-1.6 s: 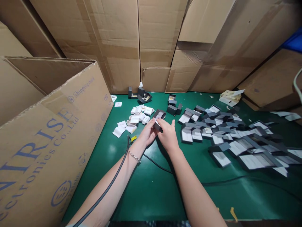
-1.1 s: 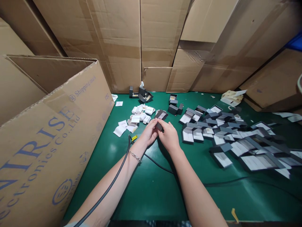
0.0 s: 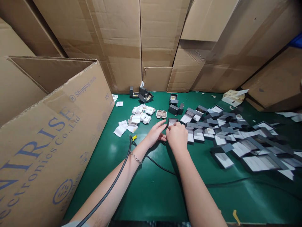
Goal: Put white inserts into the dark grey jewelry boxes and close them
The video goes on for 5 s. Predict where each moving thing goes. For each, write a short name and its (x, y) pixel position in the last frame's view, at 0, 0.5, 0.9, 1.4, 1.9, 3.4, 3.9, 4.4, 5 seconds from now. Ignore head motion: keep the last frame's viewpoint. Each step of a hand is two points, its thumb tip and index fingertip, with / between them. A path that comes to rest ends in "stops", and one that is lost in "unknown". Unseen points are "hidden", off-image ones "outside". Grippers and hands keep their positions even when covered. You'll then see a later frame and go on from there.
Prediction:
dark grey jewelry box: (172, 124) (165, 121) (168, 121) (174, 122) (182, 123) hidden (181, 122) stops
dark grey jewelry box: (176, 109) (176, 109) (176, 109) (176, 109) (176, 109) (157, 123) (158, 119) (159, 116) (160, 126)
white paper card: hidden hidden hidden hidden hidden hidden (133, 118) (146, 117) (160, 126)
left hand: (167, 125)/(166, 120) (164, 123)/(166, 123) (158, 119)/(166, 121) (156, 118)/(161, 125) (158, 120)/(162, 124) (160, 124)/(161, 120) unknown
right hand: (170, 128)/(169, 130) (164, 127)/(161, 128) (167, 123)/(164, 127) (165, 126)/(162, 127) (172, 125)/(169, 127) (167, 122)/(158, 116) (138, 120)/(133, 123) (149, 120)/(148, 119) (162, 128)/(161, 121)

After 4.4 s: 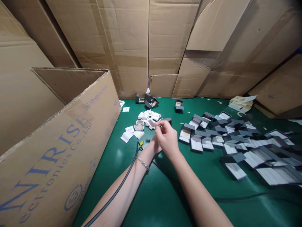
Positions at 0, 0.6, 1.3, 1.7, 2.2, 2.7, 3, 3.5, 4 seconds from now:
dark grey jewelry box: (166, 122) (167, 132) (172, 137) (174, 136) (172, 132) (174, 137) stops
white paper card: (154, 124) (168, 133) (174, 130) (177, 132) (183, 132) (177, 136) (177, 136) (173, 135) hidden
left hand: (167, 128)/(168, 129) (170, 131)/(170, 130) (171, 128)/(173, 131) (172, 129)/(171, 131) (172, 128)/(174, 131) (173, 129)/(177, 132) (173, 129)/(176, 129) (170, 127)/(173, 132) (172, 128)/(174, 132)
right hand: (157, 127)/(156, 126) (170, 135)/(169, 127) (179, 132)/(173, 129) (178, 133)/(173, 132) (182, 131)/(180, 132) (176, 135)/(173, 135) (175, 136)/(171, 136) (175, 132)/(170, 137) (173, 136)/(170, 134)

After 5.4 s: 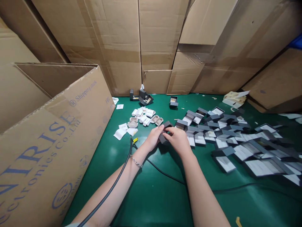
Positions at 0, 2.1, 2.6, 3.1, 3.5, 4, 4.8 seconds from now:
dark grey jewelry box: (165, 132) (158, 143) (159, 140) (155, 135) (155, 136) (155, 125) (161, 125)
white paper card: hidden hidden hidden (156, 134) (156, 134) (155, 127) (159, 125)
folded white insert: hidden (145, 122) (147, 124) (167, 120) (179, 121) (175, 121) (175, 121)
left hand: (164, 125)/(168, 128) (159, 129)/(174, 142) (156, 126)/(173, 134) (152, 123)/(165, 131) (151, 123)/(164, 129) (151, 119)/(163, 122) (154, 121)/(161, 122)
right hand: (164, 133)/(162, 132) (143, 128)/(147, 123) (147, 126)/(148, 122) (166, 124)/(171, 116) (182, 126)/(183, 119) (178, 125)/(181, 120) (178, 124)/(180, 120)

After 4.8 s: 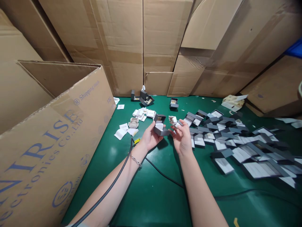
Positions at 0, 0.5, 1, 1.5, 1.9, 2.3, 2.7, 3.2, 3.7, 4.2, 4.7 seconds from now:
dark grey jewelry box: (161, 126) (166, 129) (165, 127) (164, 128) (164, 128) (167, 128) (166, 128) (162, 125) (164, 126) stops
white paper card: (159, 126) (165, 129) hidden hidden hidden hidden hidden hidden hidden hidden hidden
folded white insert: (176, 122) (180, 120) (166, 127) (164, 127) (163, 126) (167, 124) (164, 129) stops
left hand: (155, 121)/(162, 123) (166, 134)/(164, 128) (161, 137)/(166, 128) (163, 137)/(168, 126) (168, 137)/(169, 129) (161, 132)/(166, 125) (161, 126)/(162, 121) (160, 126)/(159, 118) stops
right hand: (178, 125)/(180, 121) (183, 125)/(188, 120) (168, 133)/(170, 123) (166, 133)/(168, 123) (166, 131)/(165, 123) (172, 130)/(170, 121) (173, 133)/(167, 124) (166, 127)/(172, 121) (164, 128)/(170, 122) (163, 129)/(168, 123) (165, 127)/(168, 123)

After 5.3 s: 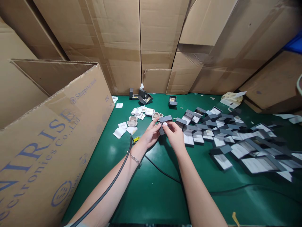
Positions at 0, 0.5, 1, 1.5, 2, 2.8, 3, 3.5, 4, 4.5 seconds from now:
folded white insert: (164, 125) (163, 125) (163, 125) (163, 126) (163, 126) (161, 127) (161, 127) (158, 127) (159, 127) (161, 127)
right hand: (163, 125)/(163, 124) (162, 127)/(162, 125) (161, 127)/(162, 124) (161, 127)/(161, 125) (161, 128)/(160, 126) (160, 128)/(159, 127) (160, 128)/(159, 127) (156, 133)/(156, 122) (161, 135)/(157, 120) (161, 133)/(157, 123)

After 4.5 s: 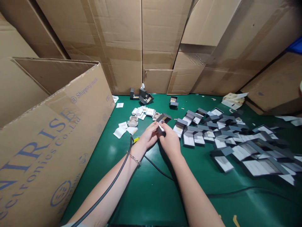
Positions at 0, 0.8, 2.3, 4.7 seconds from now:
right hand: (162, 133)/(157, 124) (161, 134)/(159, 126) (163, 132)/(159, 124) (155, 121)/(151, 118)

